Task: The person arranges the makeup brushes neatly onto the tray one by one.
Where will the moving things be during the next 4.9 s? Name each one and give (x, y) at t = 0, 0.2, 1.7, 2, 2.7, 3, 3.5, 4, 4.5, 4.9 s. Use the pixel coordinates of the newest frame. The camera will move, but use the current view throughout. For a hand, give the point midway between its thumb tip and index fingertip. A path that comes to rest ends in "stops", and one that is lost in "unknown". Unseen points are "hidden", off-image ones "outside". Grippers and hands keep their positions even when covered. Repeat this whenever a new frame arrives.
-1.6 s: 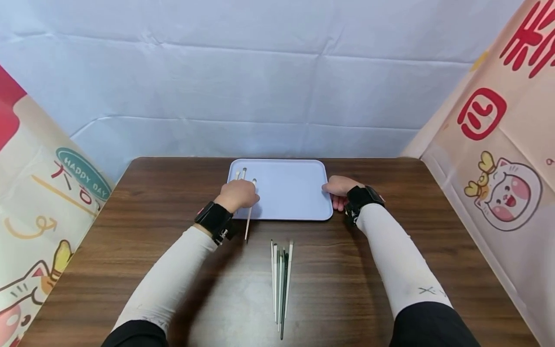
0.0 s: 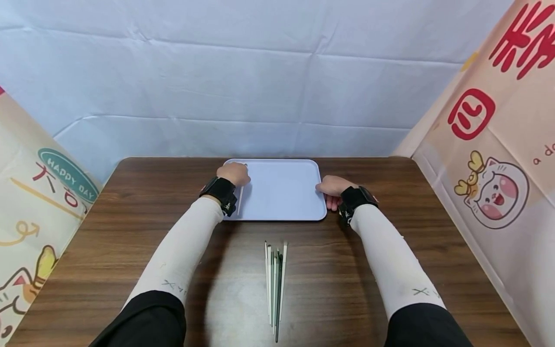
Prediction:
left hand: (253, 175) (253, 175) (253, 180) (252, 179) (250, 180) (251, 181) (252, 183) (254, 184) (254, 197) (253, 207)

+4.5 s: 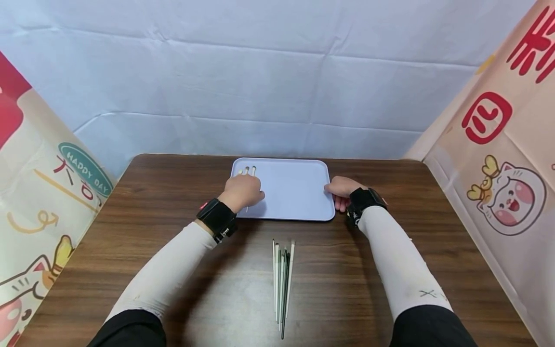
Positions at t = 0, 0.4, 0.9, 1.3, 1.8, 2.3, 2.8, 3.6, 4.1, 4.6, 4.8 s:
thin white makeup brush with dark tip: (274, 273) (274, 273) (274, 273) (274, 273) (274, 273) (274, 273) (274, 273) (272, 272) (264, 271) (262, 265) (260, 260)
left hand: (264, 196) (263, 206) (263, 215) (263, 226) (265, 243) (269, 255) (273, 258) (274, 261) (273, 261) (271, 256) (272, 251)

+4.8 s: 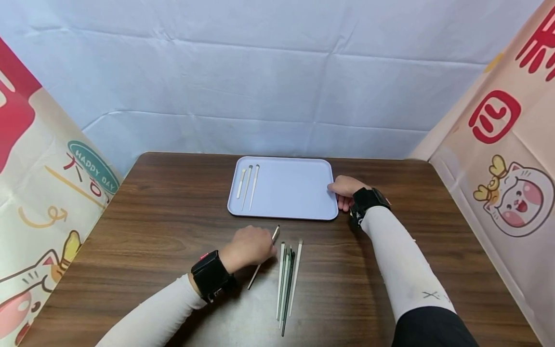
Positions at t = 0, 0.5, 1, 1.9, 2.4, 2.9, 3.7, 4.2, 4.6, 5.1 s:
thin white makeup brush with dark tip: (263, 258) (259, 238) (260, 215) (262, 190) stops
left hand: (274, 250) (270, 231) (269, 208) (270, 182) (272, 179) stops

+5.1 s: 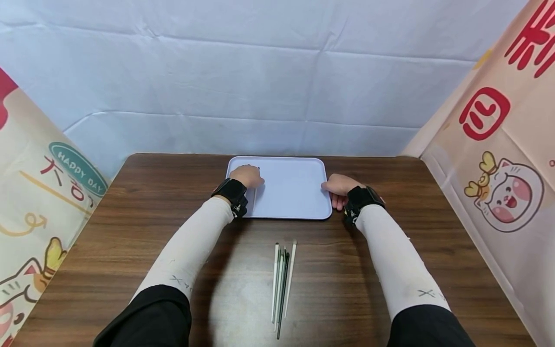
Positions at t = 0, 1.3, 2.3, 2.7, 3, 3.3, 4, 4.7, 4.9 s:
left hand: (266, 178) (264, 184) (267, 202) (270, 210) (271, 214) (271, 218) (272, 230) (272, 242) (272, 247)

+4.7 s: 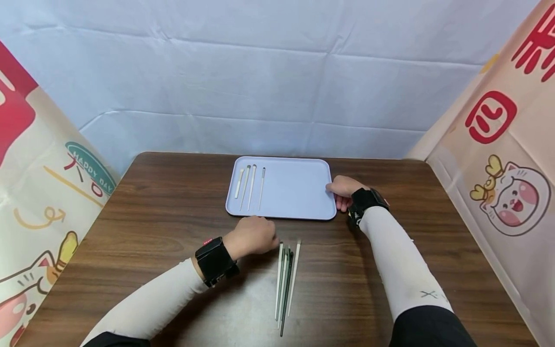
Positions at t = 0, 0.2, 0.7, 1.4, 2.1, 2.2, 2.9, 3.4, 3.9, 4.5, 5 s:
white makeup brush with brown tip: (278, 278) (278, 278) (278, 278) (278, 278) (279, 277) (278, 277) (272, 277) (269, 274) (268, 265) (270, 244) (269, 225)
left hand: (277, 240) (276, 245) (278, 258) (280, 266) (280, 270) (279, 269) (276, 270) (277, 268) (275, 257) (277, 236) (277, 220)

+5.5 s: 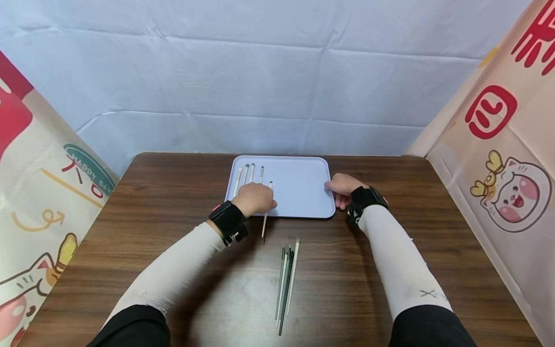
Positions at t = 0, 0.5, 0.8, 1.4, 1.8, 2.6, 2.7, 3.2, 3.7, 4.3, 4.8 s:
white makeup brush with brown tip: (266, 212) (267, 203) (267, 197) (269, 191) stops
left hand: (274, 206) (275, 197) (275, 191) (278, 183) stops

